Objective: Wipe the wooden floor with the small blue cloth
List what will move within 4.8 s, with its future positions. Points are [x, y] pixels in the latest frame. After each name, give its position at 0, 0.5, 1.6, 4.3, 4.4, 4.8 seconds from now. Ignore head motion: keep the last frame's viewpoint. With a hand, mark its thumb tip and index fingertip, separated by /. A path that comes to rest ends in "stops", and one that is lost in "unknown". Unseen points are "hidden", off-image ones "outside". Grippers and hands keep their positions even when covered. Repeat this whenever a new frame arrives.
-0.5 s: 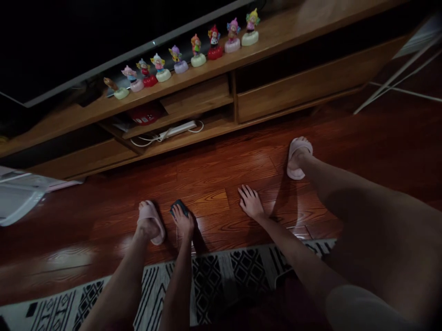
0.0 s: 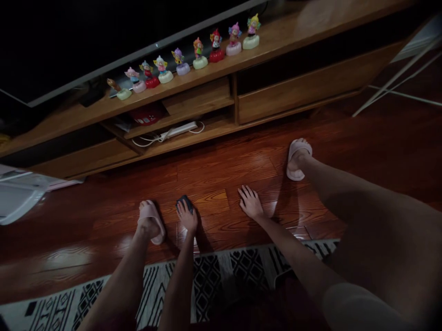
small blue cloth: hidden [228, 213] [192, 233] hidden [204, 220] [212, 214]
right hand: [241, 200]/[238, 189] [240, 199]/[237, 189] [238, 216]/[238, 201] [236, 229]/[233, 216] stops

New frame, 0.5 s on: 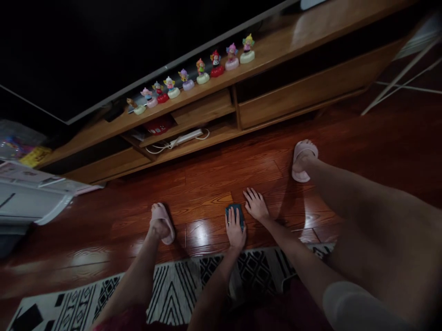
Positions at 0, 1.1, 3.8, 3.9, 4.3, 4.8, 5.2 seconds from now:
small blue cloth: [234, 216] [200, 235] hidden [211, 223] [219, 216] [219, 217] [224, 218]
left hand: [242, 225]/[237, 210] [206, 243]/[201, 228] unknown
right hand: [246, 202]/[243, 192] [244, 219]/[244, 204] [243, 233]/[239, 219] [243, 233]/[239, 219] [243, 234]/[239, 220] [243, 234]/[240, 219] [235, 226]/[224, 216]

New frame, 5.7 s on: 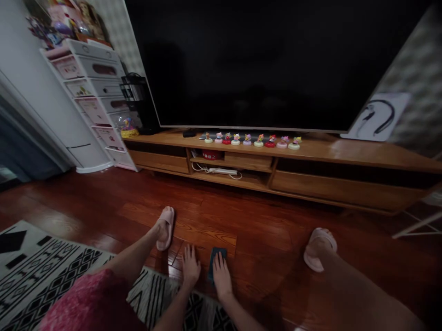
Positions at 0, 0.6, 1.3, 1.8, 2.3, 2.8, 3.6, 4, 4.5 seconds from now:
small blue cloth: [218, 263] [227, 231] [234, 236] [229, 230] [227, 246] [275, 244] [265, 235] [272, 232] [195, 227]
left hand: [196, 263]/[193, 246] [194, 264]/[189, 247] [196, 261]/[188, 246] [193, 259]/[188, 244] [192, 257]/[188, 244] [193, 257]/[188, 244] [192, 257]/[188, 244] [193, 259]/[189, 245] [179, 228]/[174, 220]
right hand: [216, 271]/[211, 259] [224, 243]/[221, 229] [239, 249]/[228, 234] [226, 240]/[221, 226] [229, 260]/[220, 243] [268, 249]/[270, 237] [265, 245]/[260, 232] [264, 231]/[268, 222] [199, 237]/[189, 227]

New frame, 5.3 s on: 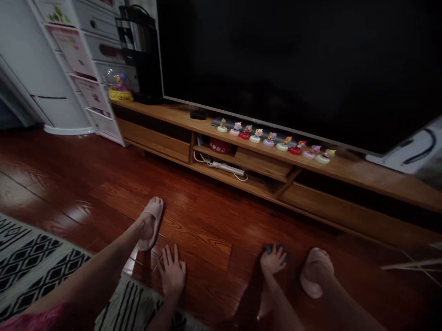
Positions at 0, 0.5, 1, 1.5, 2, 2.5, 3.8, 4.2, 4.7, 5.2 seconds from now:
small blue cloth: [276, 253] [204, 241] [264, 249] [202, 273] [256, 246] [207, 270] [258, 240] [240, 257] [232, 251] [280, 243]
left hand: [163, 222]/[159, 206] [180, 256]/[176, 245] [180, 262]/[175, 244] [183, 265]/[178, 244] [182, 263]/[177, 244] [178, 261]/[175, 245] [177, 260]/[174, 245] [178, 260]/[174, 245] [178, 261]/[175, 244] [199, 256]/[204, 241]
right hand: [268, 252]/[273, 242] [204, 244]/[208, 236] [257, 252]/[259, 240] [203, 292]/[192, 268] [248, 253]/[251, 237] [214, 289]/[198, 271] [253, 248]/[253, 234] [233, 270]/[235, 250] [235, 267]/[224, 247] [272, 244]/[277, 235]

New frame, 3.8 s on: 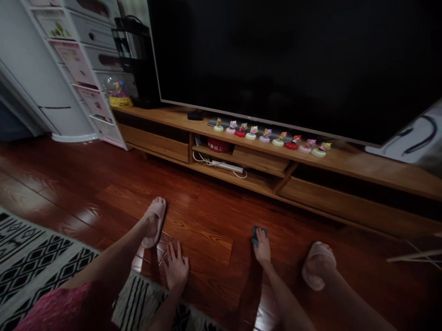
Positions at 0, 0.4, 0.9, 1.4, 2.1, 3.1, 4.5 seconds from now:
small blue cloth: [260, 235] [242, 252] [233, 246] [281, 238] [202, 196] [270, 235] [236, 276]
left hand: [181, 256]/[177, 242] [181, 256]/[177, 242] [182, 256]/[178, 241] [201, 252]/[206, 237] [199, 253]/[205, 237] [200, 253]/[203, 238] [200, 249]/[201, 236]
right hand: [255, 243]/[254, 230] [236, 265]/[237, 245] [237, 262]/[225, 243] [274, 239]/[278, 230] [203, 203]/[198, 194] [264, 240]/[268, 228] [228, 292]/[231, 264]

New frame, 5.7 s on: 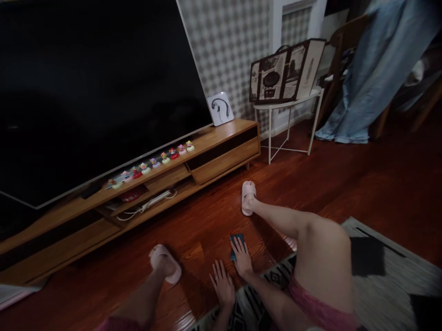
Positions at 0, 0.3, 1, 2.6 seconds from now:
small blue cloth: [237, 246] [237, 246] [247, 256] [269, 239]
left hand: [222, 270]/[217, 258] [225, 269]/[220, 263] [232, 263]/[223, 260] [258, 260]/[259, 246]
right hand: [229, 264]/[224, 245] [218, 281]/[211, 261] [250, 273]/[236, 258] [260, 247]/[259, 239]

